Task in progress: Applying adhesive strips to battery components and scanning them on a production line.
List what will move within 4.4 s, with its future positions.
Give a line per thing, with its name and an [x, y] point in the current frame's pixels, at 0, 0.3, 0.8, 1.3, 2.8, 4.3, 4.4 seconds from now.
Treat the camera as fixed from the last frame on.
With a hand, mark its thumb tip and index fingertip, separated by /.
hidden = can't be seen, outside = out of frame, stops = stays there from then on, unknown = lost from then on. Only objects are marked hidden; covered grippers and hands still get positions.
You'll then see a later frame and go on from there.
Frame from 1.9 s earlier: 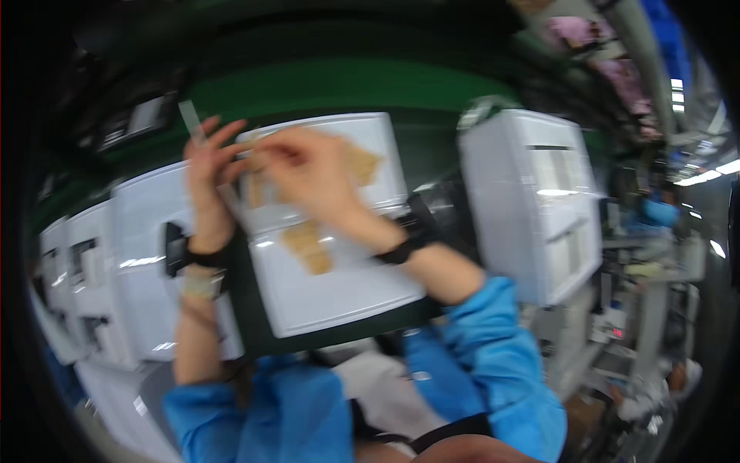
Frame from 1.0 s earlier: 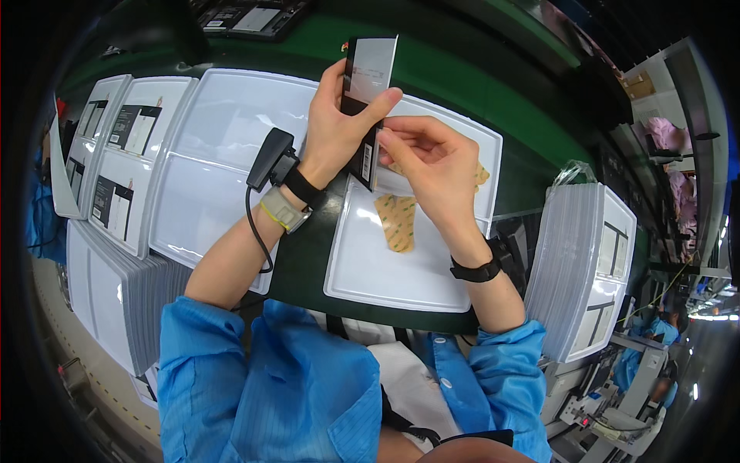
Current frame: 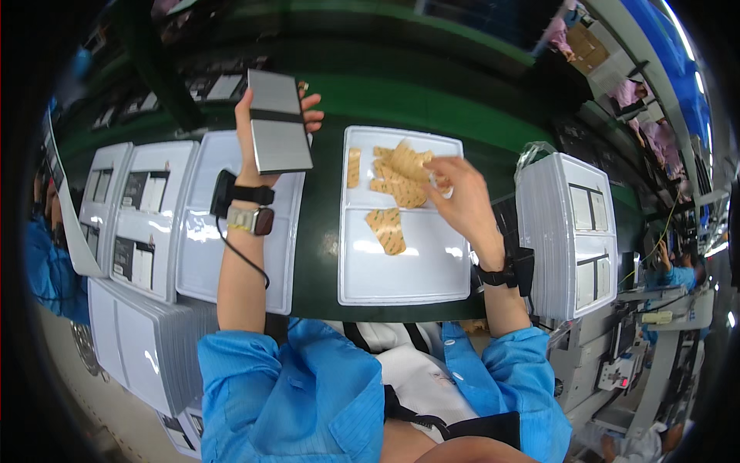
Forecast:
flat silver and black battery: [277, 122] [245, 118] [277, 149] [315, 146] [390, 71] [405, 91] [404, 91]
tan adhesive backing paper: [414, 162] [450, 167] stops
black tablet chassis: hidden hidden [635, 175] [579, 145] [430, 98] [404, 90] [403, 90]
left hand: [247, 93]/[304, 88] [227, 89]/[272, 90] [243, 108]/[289, 120] [275, 111]/[325, 126] [397, 43]/[405, 59] [386, 110]/[392, 63] [385, 110]/[392, 64]
right hand: [435, 175]/[437, 160] [480, 155]/[479, 148] [647, 284]/[641, 263] [570, 121]/[571, 125] [468, 112]/[476, 112] [435, 94]/[430, 75] [433, 96]/[428, 76]

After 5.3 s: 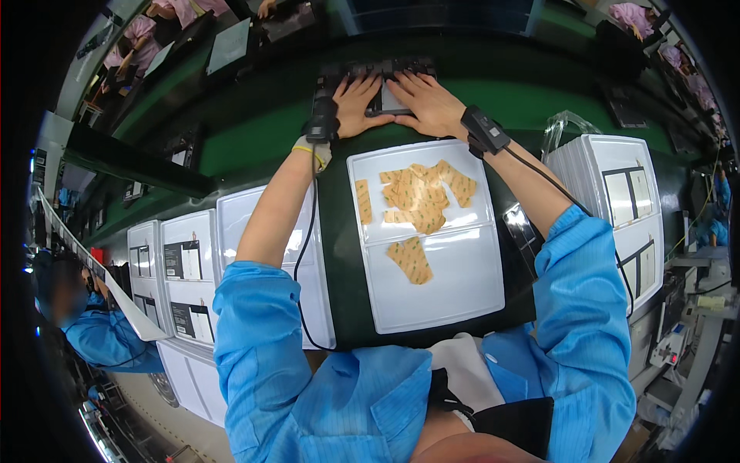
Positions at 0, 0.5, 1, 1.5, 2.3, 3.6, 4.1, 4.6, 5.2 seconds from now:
flat silver and black battery: [379, 97] [372, 89] [357, 83] [265, 109] stops
black tablet chassis: [377, 88] [375, 81] [358, 79] [328, 91] stops
white tray of tan paper scraps: [425, 235] [425, 235] [425, 235] [431, 227] [405, 224] stops
sheet of black adhesive strips: [520, 237] [520, 237] [520, 237] [528, 238] [508, 307] [553, 312] [576, 211] [528, 208] [547, 263]
stack of white battery trays: [590, 208] [590, 208] [590, 208] [590, 208] [590, 208] [590, 208] [601, 230] [570, 232] [549, 240]
white tray holding two batteries: [627, 223] [627, 223] [627, 223] [627, 223] [627, 223] [627, 223] [625, 219] [595, 230] [570, 240]
black adhesive strip: hidden hidden hidden hidden hidden hidden hidden [652, 241] [618, 198]
left hand: [388, 121]/[375, 79] [363, 112]/[354, 77] [341, 108]/[330, 77] [448, 311]/[475, 272] [510, 279]/[521, 246] [555, 277]/[549, 252] [588, 135]/[578, 121] [543, 124]/[542, 114] [594, 173]/[579, 174]
right hand: [395, 117]/[392, 80] [389, 114]/[391, 83] [600, 259]/[613, 227] [508, 267]/[533, 242] [510, 337]/[513, 311] [630, 283]/[657, 274] [664, 251]/[679, 235] [639, 277]/[666, 261] [651, 215]/[663, 185]

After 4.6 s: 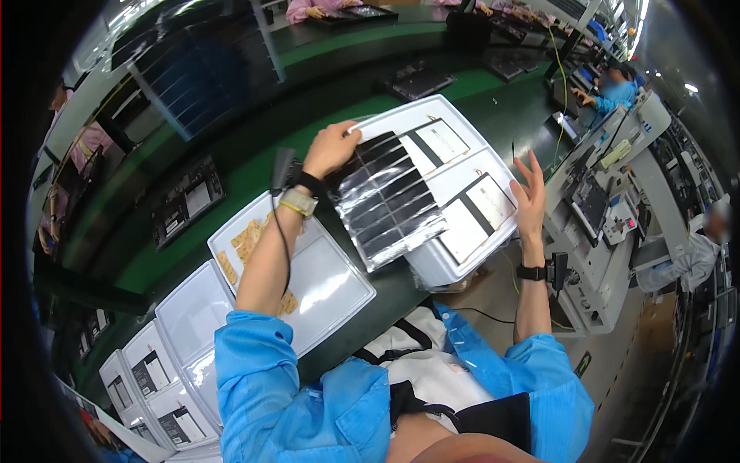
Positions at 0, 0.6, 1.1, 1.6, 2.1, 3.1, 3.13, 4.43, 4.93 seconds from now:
sheet of black adhesive strips: [385, 201] [389, 221] [398, 238] [398, 233] [396, 237] [419, 201] [414, 206] [456, 307] [467, 297]
white tray holding two batteries: [449, 179] [428, 197] stops
black adhesive strip: [513, 153] [451, 145] [415, 156] [415, 155] [413, 153] [417, 140] stops
black adhesive strip: hidden hidden hidden hidden hidden [431, 149] [429, 150] [471, 203] [478, 197]
left hand: [356, 132]/[357, 126] [385, 135]/[382, 146] [402, 167]/[404, 153] [403, 166]/[406, 145] [400, 167]/[407, 143] [393, 157]/[381, 131] [390, 159]/[375, 132] [459, 233]/[451, 233] [462, 230]/[469, 203]
right hand: [514, 184]/[531, 154] [476, 131]/[475, 103] [434, 130]/[427, 111] [433, 130]/[428, 109] [427, 131]/[426, 104] [426, 156]/[421, 127] [427, 159]/[422, 128] [481, 189]/[471, 168] [484, 187]/[474, 167]

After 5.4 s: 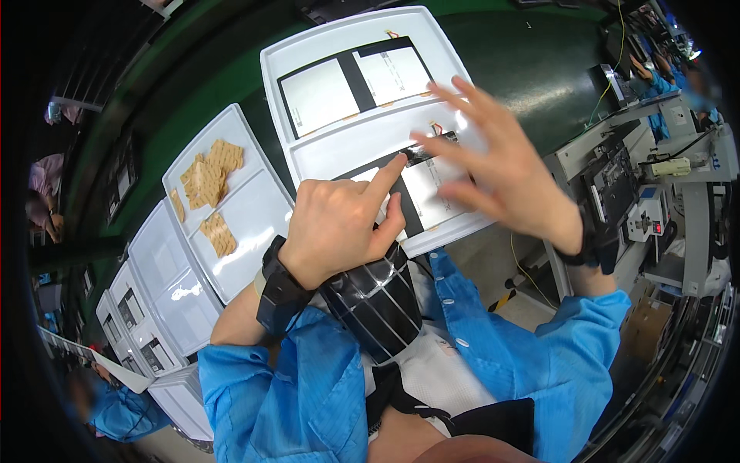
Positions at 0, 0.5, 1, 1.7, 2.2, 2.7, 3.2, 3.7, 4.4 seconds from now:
sheet of black adhesive strips: [372, 299] [323, 263] [376, 256] [360, 211] [358, 197] [372, 217] [390, 190] [376, 156] [377, 155]
white tray holding two batteries: [377, 122] [382, 125] [481, 89] [504, 91] [497, 78] stops
black adhesive strip: [383, 47] [386, 45] [491, 0] [495, 52] [487, 43] [487, 43] hidden hidden hidden
black adhesive strip: [430, 148] [431, 149] [548, 111] [517, 112] hidden hidden hidden hidden hidden
black adhesive strip: hidden hidden hidden hidden [407, 120] [386, 132] [402, 105] [400, 53] [393, 48]
left hand: [390, 201]/[401, 166] [306, 167]/[280, 186] [387, 119]/[351, 153] [343, 109]/[349, 110] [323, 102]/[305, 98] [370, 156]/[347, 125] [375, 133]/[361, 108] [386, 98]/[368, 68] [386, 95]/[375, 51]
right hand: [456, 170]/[437, 130] [488, 143]/[496, 131] [580, 111]/[571, 91] [531, 86]/[529, 72] [417, 134]/[418, 74] [416, 125]/[417, 64] [446, 95]/[445, 52] [419, 40]/[410, 21] [411, 42]/[410, 18]

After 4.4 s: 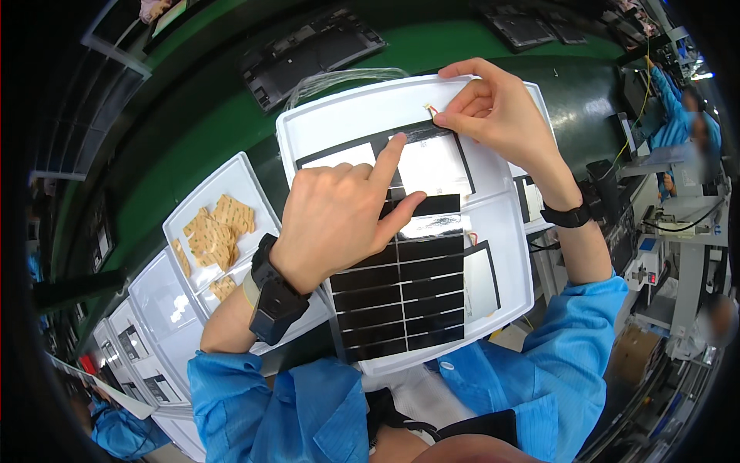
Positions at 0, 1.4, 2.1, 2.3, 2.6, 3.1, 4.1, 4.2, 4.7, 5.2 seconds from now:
sheet of black adhesive strips: [399, 274] [393, 380] [380, 395] [382, 393] [387, 389] [381, 397] [412, 386] [404, 361] [392, 348] [400, 339]
white tray holding two batteries: [407, 214] [407, 214] [407, 214] [407, 214] [407, 214] [407, 214] [523, 172] [549, 165] [508, 144] [502, 134]
black adhesive strip: [423, 133] hidden [424, 146] [424, 146] [424, 146] [424, 146] [564, 89] [574, 109] [512, 96] [508, 87]
black adhesive strip: hidden [361, 282] [459, 255] [459, 255] [464, 262] [458, 260] [572, 216] [584, 200] [525, 163] [526, 151]
left hand: [411, 197]/[402, 137] [375, 289]/[349, 248] [409, 324]/[409, 310] [409, 321]/[424, 290] [405, 316]/[435, 270] [405, 319]/[403, 288] [439, 268]/[404, 268] [404, 258]/[399, 247] [378, 262]/[395, 233] [380, 243]/[392, 222]
right hand: [442, 119]/[442, 83] [407, 283]/[410, 223] [480, 250]/[481, 202] [480, 247]/[479, 199] [474, 251]/[480, 200] [472, 294]/[469, 256] [611, 206]/[601, 178] [615, 194]/[606, 174] [550, 152]/[551, 143] [548, 139]/[557, 141]

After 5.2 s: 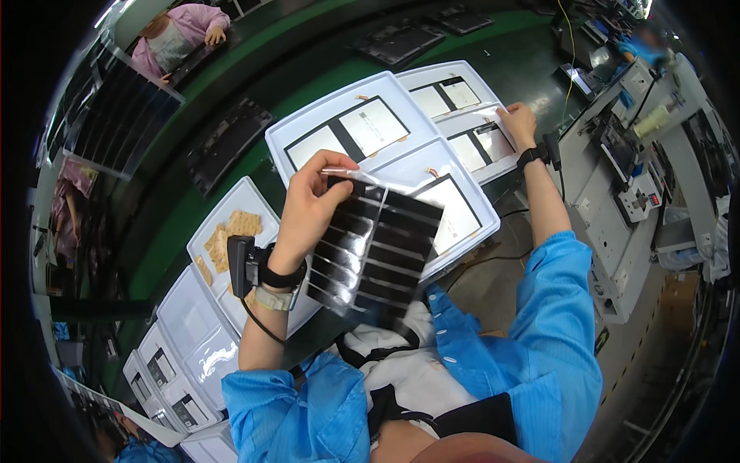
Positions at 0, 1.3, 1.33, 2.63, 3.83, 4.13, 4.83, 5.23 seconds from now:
sheet of black adhesive strips: [372, 251] [260, 191] stops
empty white plastic tray: [197, 336] [202, 350] [203, 347] [228, 461] [181, 456] stops
flat silver and black battery: hidden hidden hidden [186, 326] [174, 314] [164, 320] [165, 309] [157, 309]
left hand: [348, 188]/[352, 170] [199, 376]/[196, 378] [199, 375]/[196, 377] outside [186, 314]/[161, 307] [166, 308]/[150, 303] [165, 297]/[154, 290] [153, 298]/[151, 294]
right hand: [499, 110]/[509, 109] [196, 341]/[196, 330] [201, 337]/[201, 327] [226, 318]/[211, 320] [188, 270]/[184, 263] [163, 285]/[160, 277] [160, 295]/[157, 291] [167, 311]/[164, 308]

